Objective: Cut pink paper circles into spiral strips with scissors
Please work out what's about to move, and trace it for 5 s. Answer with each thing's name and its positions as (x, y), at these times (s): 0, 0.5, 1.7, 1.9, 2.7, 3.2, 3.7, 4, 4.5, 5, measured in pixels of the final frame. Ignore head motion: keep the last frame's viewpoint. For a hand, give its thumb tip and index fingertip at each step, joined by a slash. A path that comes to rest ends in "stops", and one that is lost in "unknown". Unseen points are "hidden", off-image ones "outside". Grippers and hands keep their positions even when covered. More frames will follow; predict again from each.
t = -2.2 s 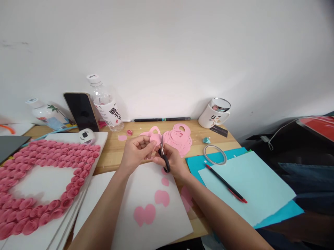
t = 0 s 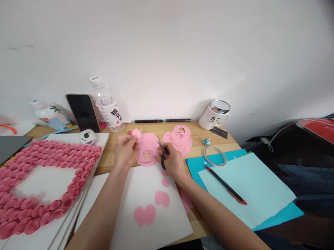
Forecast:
black-handled scissors: (162, 153) (166, 150) (167, 149) (167, 148) (183, 139) (200, 138) (183, 137) (172, 143) (180, 141) (161, 155)
pink paper spiral: (147, 154) (150, 156) (153, 156) (154, 156) (159, 140) (179, 136) (180, 139) stops
large pink paper circle: (148, 140) (148, 140) (148, 140) (148, 140) (150, 141) (150, 141) (150, 142) (149, 141) (163, 139) (145, 129)
small round pink paper offcut: (136, 133) hidden (177, 230) stops
left hand: (139, 136)/(137, 139) (154, 151)/(148, 151) (157, 161)/(154, 160) (156, 164)/(156, 162) (141, 138)/(142, 135) (154, 152)/(153, 149) (150, 148)/(151, 154) (148, 143)/(149, 146) (159, 146)/(157, 147) (149, 135)/(149, 143)
right hand: (157, 156)/(160, 149) (162, 151)/(163, 146) (159, 150)/(163, 145) (159, 149)/(163, 144) (172, 143)/(179, 136) (190, 133)/(200, 133) (175, 137)/(178, 136) (163, 147)/(168, 142) (168, 143)/(176, 139) (151, 163)/(153, 153)

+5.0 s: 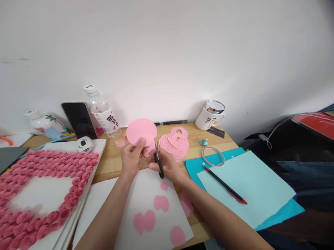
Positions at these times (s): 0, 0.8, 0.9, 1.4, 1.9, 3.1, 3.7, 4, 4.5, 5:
large pink paper circle: (141, 133) (148, 136) (149, 136) (148, 137) (150, 139) stops
left hand: (145, 139)/(146, 147) (152, 145)/(147, 157) (153, 145)/(147, 157) (153, 145)/(149, 156) (156, 148)/(151, 155) (156, 149)/(150, 158) (155, 149)/(149, 158) (154, 147)/(147, 158) (153, 145)/(150, 156) (157, 150)/(150, 160)
right hand: (149, 168)/(150, 157) (151, 164)/(153, 157) (151, 164)/(154, 158) (152, 160)/(156, 159) (152, 161)/(159, 156) (152, 162)/(158, 157) (153, 161)/(159, 156) (153, 161)/(159, 156) (154, 160)/(158, 159) (152, 161)/(160, 157)

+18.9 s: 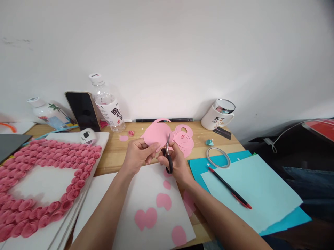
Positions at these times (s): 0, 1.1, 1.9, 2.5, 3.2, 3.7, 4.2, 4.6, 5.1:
right hand: (158, 158)/(165, 149) (154, 161)/(161, 150) (156, 159)/(163, 149) (157, 158)/(163, 150) (156, 158)/(163, 148) (157, 158)/(163, 152) (158, 157)/(163, 153) (154, 161)/(160, 155) (156, 161)/(162, 152)

